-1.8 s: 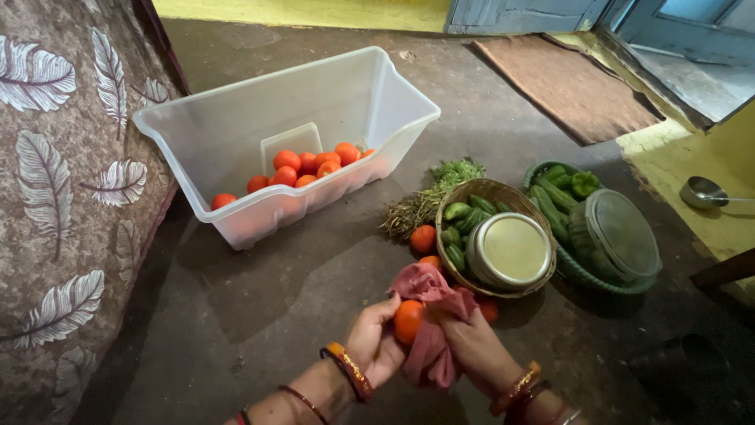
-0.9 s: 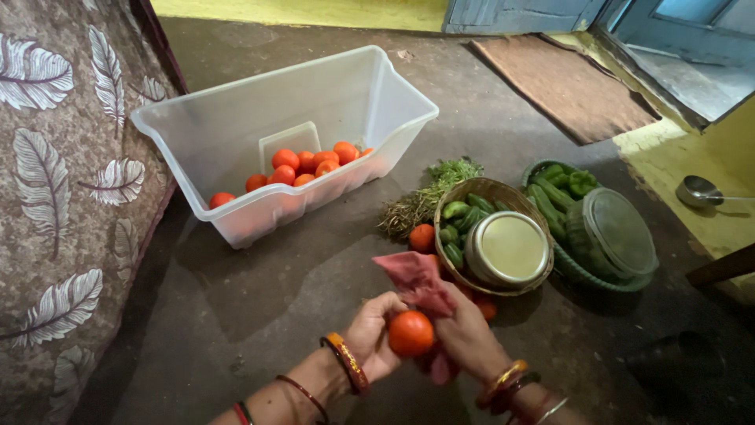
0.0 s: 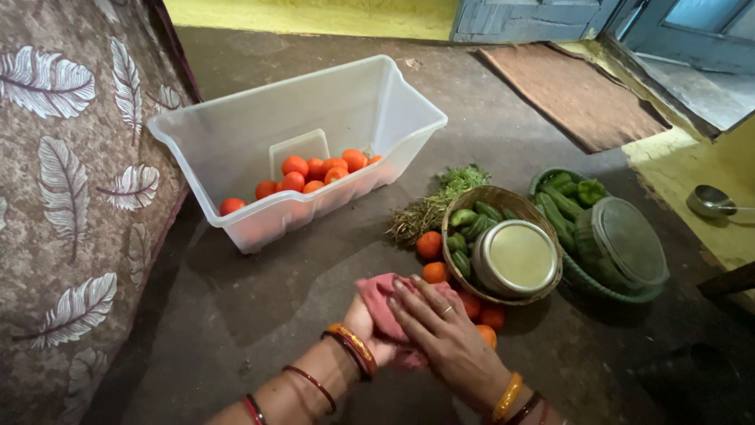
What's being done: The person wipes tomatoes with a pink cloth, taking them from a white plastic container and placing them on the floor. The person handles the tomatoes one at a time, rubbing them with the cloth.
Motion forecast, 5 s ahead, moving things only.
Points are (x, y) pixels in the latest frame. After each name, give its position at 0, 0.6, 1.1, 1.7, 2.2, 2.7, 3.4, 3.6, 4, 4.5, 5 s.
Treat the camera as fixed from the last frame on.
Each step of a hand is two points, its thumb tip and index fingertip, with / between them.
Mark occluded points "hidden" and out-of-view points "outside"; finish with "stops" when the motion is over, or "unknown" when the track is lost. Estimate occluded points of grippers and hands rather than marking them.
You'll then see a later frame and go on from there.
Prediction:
pink cloth: (387, 305) (424, 293) (430, 307) (502, 303) (498, 316) (491, 325) (391, 320) (417, 318) (392, 312) (402, 343) (375, 283)
red tomato: (373, 246) (333, 165) (318, 175) (302, 185) stops
red tomato: (435, 297) (435, 297) (435, 297) (435, 297) (457, 301) (436, 299) (382, 326) (361, 337) hidden hidden hidden
left hand: (384, 275)/(427, 284) (337, 184)/(351, 173) (339, 168)/(330, 159) (394, 249)/(407, 234) (448, 303)/(452, 287) (438, 310)/(428, 282) (380, 292)/(409, 290) (355, 292)/(387, 299) (369, 287)/(407, 303) (409, 332)/(417, 340) (343, 273)/(373, 272)
right hand: (410, 348)/(396, 297) (445, 307)/(421, 268) (440, 302)/(423, 274) (515, 292)/(524, 278) (525, 296)/(509, 290) (524, 292)/(495, 283) (409, 338)/(403, 290) (449, 313)/(431, 270) (415, 388)/(374, 338) (403, 295)/(372, 299) (410, 322)/(405, 251)

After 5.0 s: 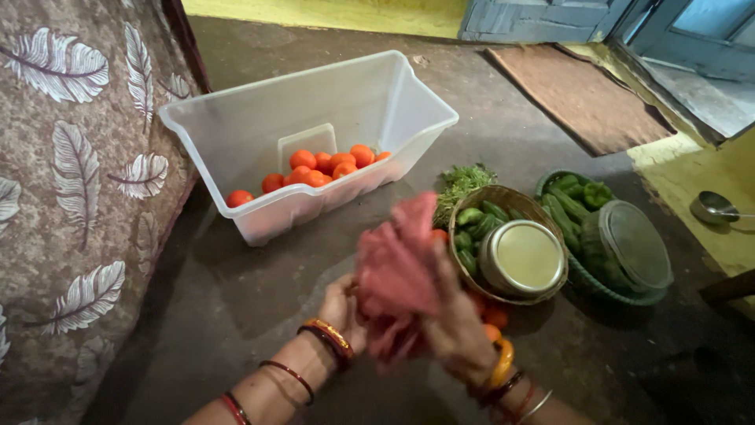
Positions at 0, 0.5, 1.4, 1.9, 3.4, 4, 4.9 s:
pink cloth: (395, 277) (382, 271) (400, 284) (421, 315) (418, 340) (413, 329) (417, 337)
left hand: (358, 268)/(387, 268) (376, 263)/(400, 272) (390, 285)/(403, 274) (382, 284)/(396, 276) (389, 286)/(415, 289) (398, 293)/(414, 282) (401, 305)/(398, 284)
right hand: (428, 317)/(426, 248) (389, 325)/(380, 291) (410, 298)/(406, 275) (431, 284)/(418, 272) (431, 283)/(415, 279) (423, 286)/(414, 280) (423, 279)/(412, 274)

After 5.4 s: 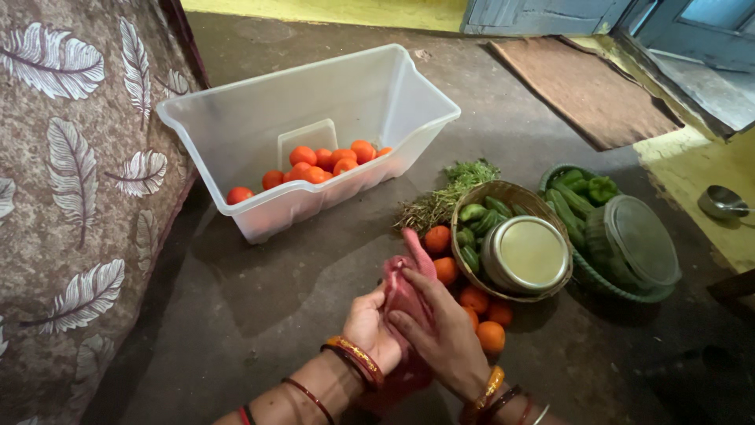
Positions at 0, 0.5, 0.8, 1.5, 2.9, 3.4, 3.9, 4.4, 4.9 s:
pink cloth: (407, 305) (405, 296) (422, 296) (395, 276) (405, 312) (416, 278) (395, 295) (414, 332) (401, 318)
red tomato: (396, 295) (389, 297) (384, 299) hidden hidden (406, 317) (405, 315) (404, 314) (369, 221)
left hand: (390, 280)/(410, 271) (377, 262)/(411, 267) (364, 268)/(398, 277) (399, 288)/(415, 280) (378, 276)/(407, 278) (397, 290)/(410, 281) (372, 285)/(409, 280) (370, 269)/(408, 268) (379, 239)/(383, 203)
right hand: (396, 317)/(406, 272) (417, 325)/(410, 309) (425, 302)/(416, 265) (397, 310)/(390, 290) (418, 355)/(402, 327) (422, 310)/(410, 294) (397, 352)/(387, 325) (431, 294)/(419, 290) (438, 261)/(432, 260)

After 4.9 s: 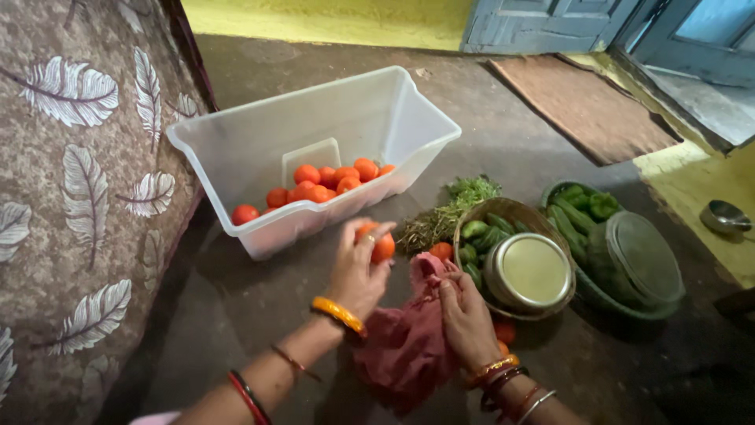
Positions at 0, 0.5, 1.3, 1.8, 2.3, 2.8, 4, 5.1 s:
pink cloth: (407, 340) (409, 334) (441, 350) (455, 350) (459, 344) (458, 341) (422, 342) (426, 355)
red tomato: (375, 242) (360, 217) (342, 187) stops
red tomato: (441, 251) (441, 251) (441, 251) (457, 250) (450, 258) (430, 288) (409, 314) (411, 323)
left hand: (385, 261)/(389, 225) (352, 187)/(347, 174) (387, 224)/(399, 210) (449, 265)/(457, 243) (441, 270)/(450, 240) (414, 281)/(426, 271) (402, 322)/(414, 302) (424, 343)/(405, 307)
right hand: (443, 282)/(438, 281) (434, 283)/(428, 279) (475, 309)/(483, 299) (487, 309)/(488, 298) (491, 310)/(493, 297) (489, 307)/(485, 287) (420, 313)/(413, 295) (437, 301)/(424, 286)

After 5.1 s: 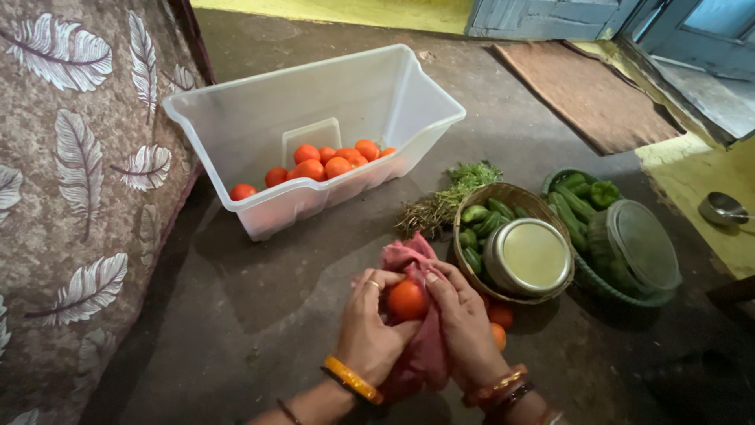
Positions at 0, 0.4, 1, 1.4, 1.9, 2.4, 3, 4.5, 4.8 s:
pink cloth: (421, 331) (406, 278) (422, 332) (419, 337) (422, 343) (414, 305) (400, 310) (389, 312) (396, 288)
red tomato: (407, 299) (408, 299) (409, 299) (409, 306) (411, 290) hidden hidden (373, 275) (391, 322)
left hand: (419, 318)/(401, 282) (410, 299)/(409, 271) (416, 319)/(402, 278) (415, 326)/(406, 288) (398, 293)/(406, 270) (388, 269)/(417, 262) (368, 262)/(417, 275) (384, 259)/(409, 267) (382, 276)/(403, 282)
right hand: (434, 277)/(420, 262) (405, 317)/(405, 292) (432, 285)/(419, 269) (429, 286)/(415, 271) (438, 299)/(440, 278) (427, 332)/(413, 302) (412, 333)/(403, 324) (403, 341)/(387, 314) (398, 312)/(381, 283)

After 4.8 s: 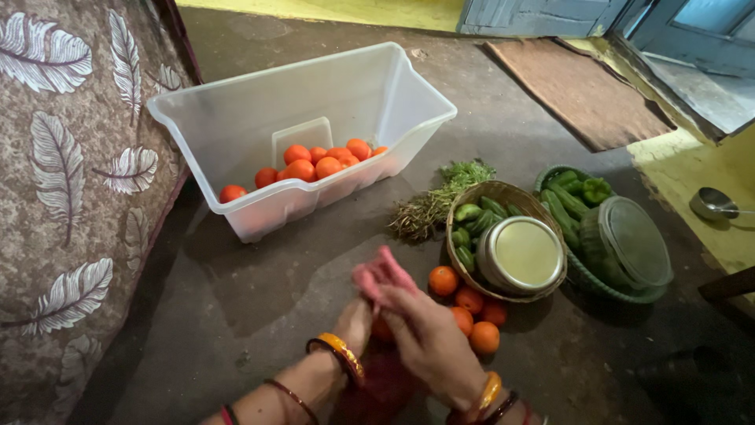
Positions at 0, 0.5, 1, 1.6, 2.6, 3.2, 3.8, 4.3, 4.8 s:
pink cloth: (385, 289) (387, 337) (387, 329) (402, 348) (401, 302) (413, 337) (400, 314) (402, 333) (385, 328)
red tomato: (382, 323) (375, 303) (373, 299) (397, 312) hidden (404, 295) (400, 294) (397, 294) (372, 254)
left hand: (373, 276)/(394, 282) (358, 275)/(381, 279) (367, 273)/(385, 278) (390, 282)/(397, 281) (389, 290)/(396, 269) (392, 293)/(392, 274) (396, 288)/(404, 268) (382, 286)/(390, 271) (384, 262)/(377, 228)
right hand: (388, 314)/(369, 285) (393, 302)/(378, 271) (395, 304)/(385, 285) (401, 285)/(380, 268) (400, 326)/(391, 289) (429, 281)/(422, 264) (403, 309)/(394, 273) (416, 274)/(391, 265) (417, 276)/(421, 250)

